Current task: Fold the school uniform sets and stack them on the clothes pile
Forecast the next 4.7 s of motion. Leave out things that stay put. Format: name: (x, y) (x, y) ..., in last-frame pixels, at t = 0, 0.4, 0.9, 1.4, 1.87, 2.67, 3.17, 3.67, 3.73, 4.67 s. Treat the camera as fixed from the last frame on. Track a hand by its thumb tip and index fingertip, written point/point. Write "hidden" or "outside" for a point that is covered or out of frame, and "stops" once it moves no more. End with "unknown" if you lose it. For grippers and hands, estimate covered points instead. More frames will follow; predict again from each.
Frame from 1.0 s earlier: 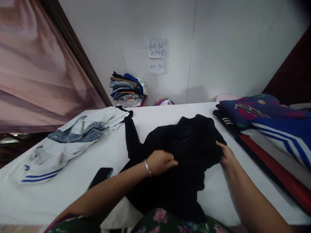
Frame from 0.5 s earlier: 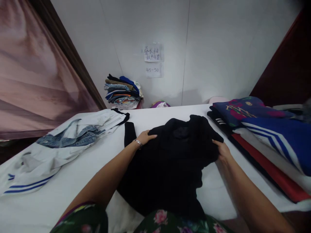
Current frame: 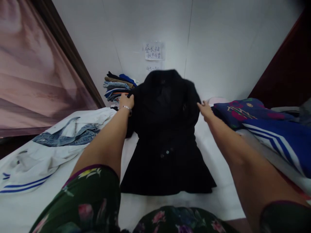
black school blazer: (166, 135) (166, 147) (167, 145) (172, 147) (177, 155) (168, 149) (162, 145) (166, 148) stops
left hand: (133, 94)/(130, 92) (152, 142)/(152, 135) (145, 149)/(139, 143) (150, 149)/(149, 151) (143, 159)/(141, 167) (134, 109)/(133, 108) (158, 136)/(157, 130) (160, 149)/(160, 142) (160, 151)/(161, 143) (141, 149)/(138, 142)
right hand: (196, 102)/(199, 99) (182, 149)/(176, 138) (186, 128)/(184, 128) (199, 151)/(200, 145) (218, 163)/(214, 156) (193, 150)/(193, 142) (171, 141)/(169, 136) (203, 149)/(205, 152) (205, 148)/(207, 151) (209, 128)/(210, 127)

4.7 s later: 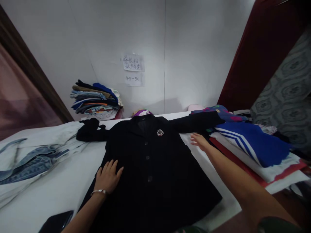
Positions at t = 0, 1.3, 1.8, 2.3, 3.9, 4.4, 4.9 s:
left hand: (120, 169)/(117, 161) (115, 143)/(111, 144) (113, 133)/(109, 133) (116, 148)/(114, 153) (124, 178)/(121, 169) unknown
right hand: (190, 135)/(191, 133) (175, 123)/(172, 128) (175, 118)/(176, 118) unknown

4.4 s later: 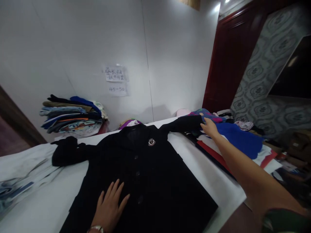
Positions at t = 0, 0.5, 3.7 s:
black school blazer: (139, 182) (138, 180) (128, 191)
right hand: (201, 124)/(202, 120) (197, 119)/(196, 117) (147, 179)/(148, 168)

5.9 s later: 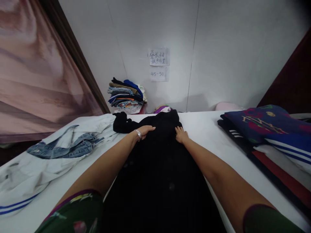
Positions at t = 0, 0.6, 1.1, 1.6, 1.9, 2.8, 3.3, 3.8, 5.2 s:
black school blazer: (159, 166) (159, 169) (161, 170) (158, 171) (157, 168) (156, 161) (156, 160) (157, 165) (157, 167)
left hand: (157, 127)/(156, 131) (155, 141)/(158, 146) (179, 172)/(176, 170) (180, 169)/(176, 153) (195, 184)/(188, 165) (196, 185)/(189, 167) (196, 187)/(192, 166) (195, 184)/(190, 166) (186, 172)/(181, 159)
right hand: (175, 134)/(175, 128) (174, 153)/(173, 145) (193, 144)/(188, 144) (191, 158)/(188, 148) (177, 141)/(178, 131) (169, 123)/(172, 117) (167, 125)/(170, 121) (170, 137)/(174, 131) (210, 198)/(207, 182)

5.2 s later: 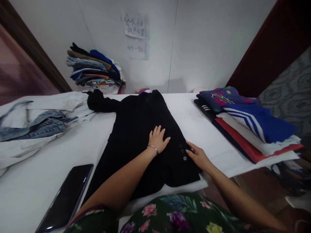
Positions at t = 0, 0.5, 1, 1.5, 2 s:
left hand: (169, 137)/(165, 129) (172, 141)/(170, 132) stops
right hand: (186, 150)/(185, 141) (181, 141)/(180, 130) (168, 135)/(165, 128) (158, 108)/(156, 105) (158, 108)/(157, 110)

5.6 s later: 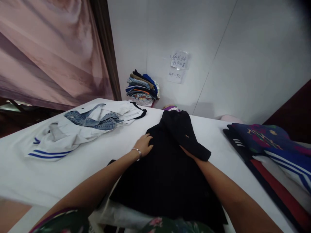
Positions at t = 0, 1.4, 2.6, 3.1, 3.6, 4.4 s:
black school blazer: (168, 162) (185, 159) (185, 157) (183, 152) (183, 153) (184, 159)
left hand: (152, 146)/(153, 139) (174, 163)/(173, 151) (165, 130)/(172, 134) (172, 113)/(170, 112) (179, 122)/(178, 120) (181, 143)/(183, 139)
right hand: (181, 145)/(182, 139) (230, 99)/(228, 98) (180, 181)/(167, 168) (172, 193)/(164, 171) (173, 193)/(162, 173) (199, 150)/(198, 143)

